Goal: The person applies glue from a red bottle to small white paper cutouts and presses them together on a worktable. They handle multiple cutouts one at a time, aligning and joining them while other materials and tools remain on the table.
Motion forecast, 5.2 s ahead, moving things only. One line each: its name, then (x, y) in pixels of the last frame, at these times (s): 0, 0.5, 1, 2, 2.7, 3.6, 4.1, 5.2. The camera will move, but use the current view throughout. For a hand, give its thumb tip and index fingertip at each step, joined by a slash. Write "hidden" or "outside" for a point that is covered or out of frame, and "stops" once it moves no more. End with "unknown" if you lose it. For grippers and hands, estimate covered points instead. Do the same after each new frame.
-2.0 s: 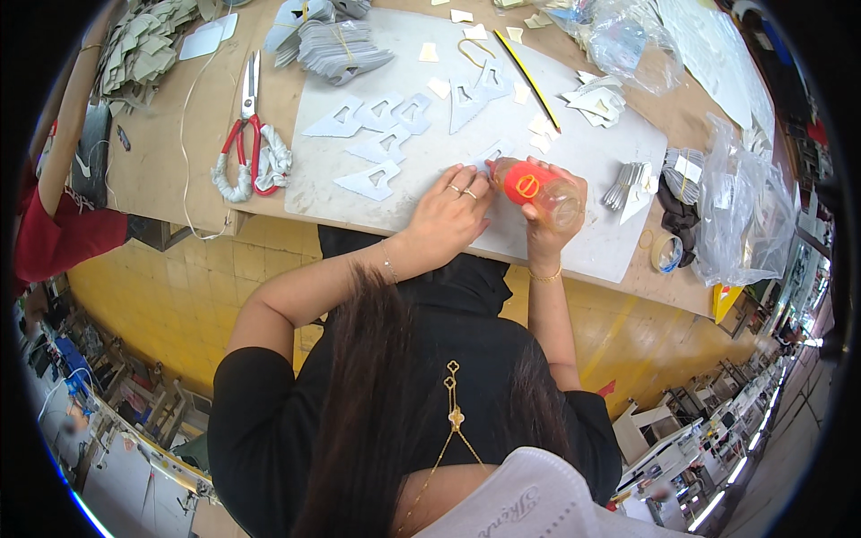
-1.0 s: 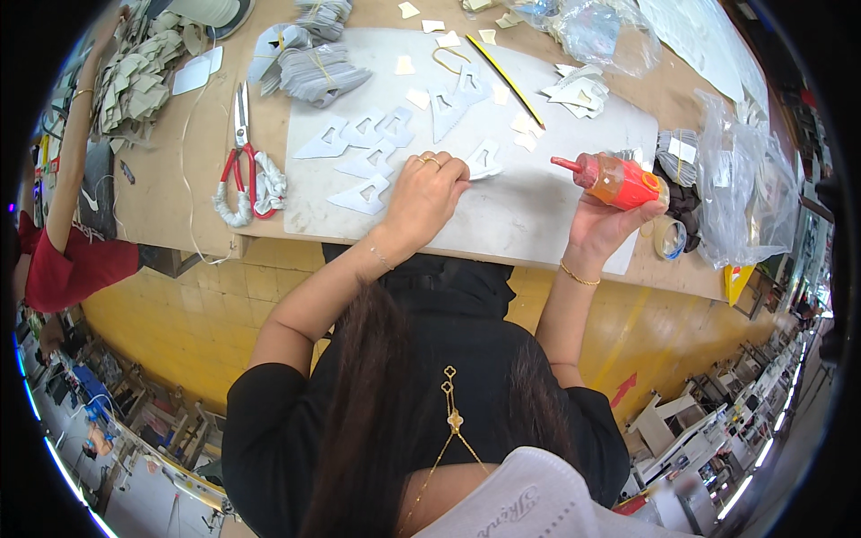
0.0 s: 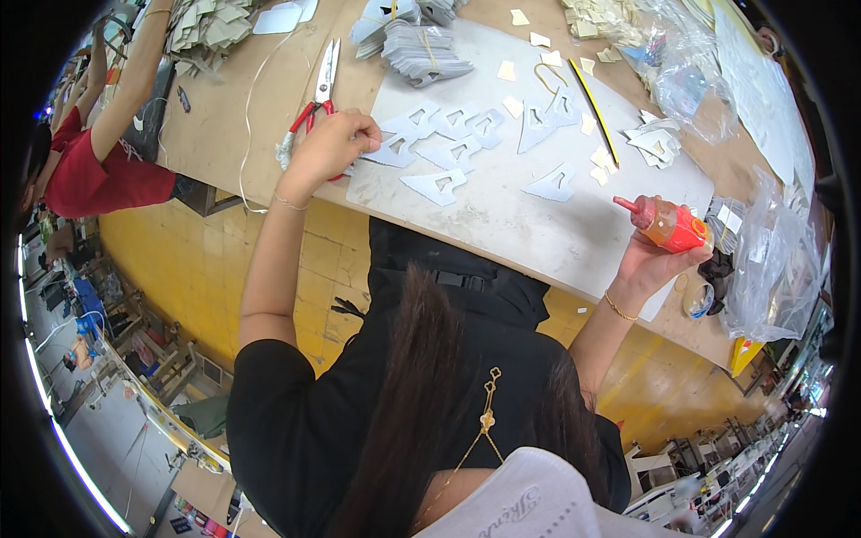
red-labelled glue bottle: (669, 225) (670, 224) (634, 186) (630, 162) (633, 174) (631, 174) (615, 163) (606, 217)
pale pointed cutout: (391, 152) (394, 158) (415, 156) stops
left hand: (374, 144)/(373, 141) (371, 151)/(369, 146) (495, 211)/(507, 176) (533, 243)/(550, 199) stops
right hand: (707, 259)/(680, 204) (709, 262)/(681, 205) (647, 193)/(645, 165) (645, 155)/(642, 137) (642, 165)/(627, 147) (620, 163)/(632, 151) (590, 153)/(615, 143) (594, 232)/(618, 201)

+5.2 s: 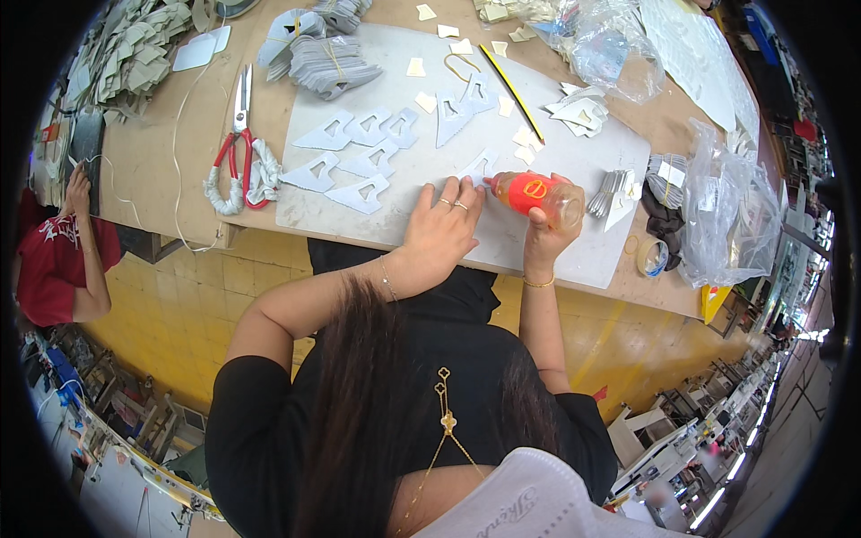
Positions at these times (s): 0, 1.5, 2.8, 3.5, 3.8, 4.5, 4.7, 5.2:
red-labelled glue bottle: (535, 195) (628, 261) (636, 262) stops
pale pointed cutout: (478, 169) (474, 167) (399, 42) stops
pale pointed cutout: (359, 195) (359, 195) (359, 195) (359, 195) (376, 209) (470, 193) (528, 180) (531, 172)
left hand: (471, 240)/(478, 190) (453, 189)/(445, 186) (374, 110)/(367, 93) (343, 215)/(344, 195) (354, 218)/(357, 195) (450, 215)/(466, 208) (465, 196)/(469, 182) (421, 19)/(422, 6)
right hand: (526, 213)/(548, 178) (625, 239)/(649, 237) (476, 182)/(481, 167) (457, 203)/(461, 193) (445, 205)/(448, 193) (472, 200)/(476, 198) (530, 183)/(532, 185) (541, 183)/(569, 167)

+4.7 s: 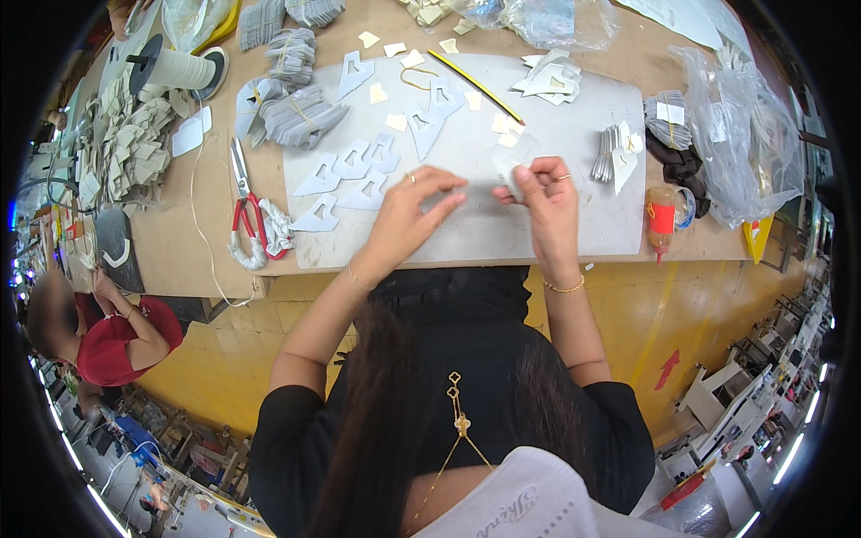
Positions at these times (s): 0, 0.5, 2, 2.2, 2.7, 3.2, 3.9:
pale pointed cutout: (511, 167) (516, 157) (468, 205) (467, 205) stops
left hand: (458, 199)/(460, 184) (370, 45)/(366, 32) (438, 243)/(441, 223) (441, 246)/(445, 223) (443, 248)/(447, 223) (451, 256)/(455, 226) (451, 254)/(455, 219)
right hand: (517, 169)/(522, 170) (530, 165)/(557, 140) (477, 197)/(489, 191) (476, 197)/(489, 191) (474, 200)/(486, 194) stops

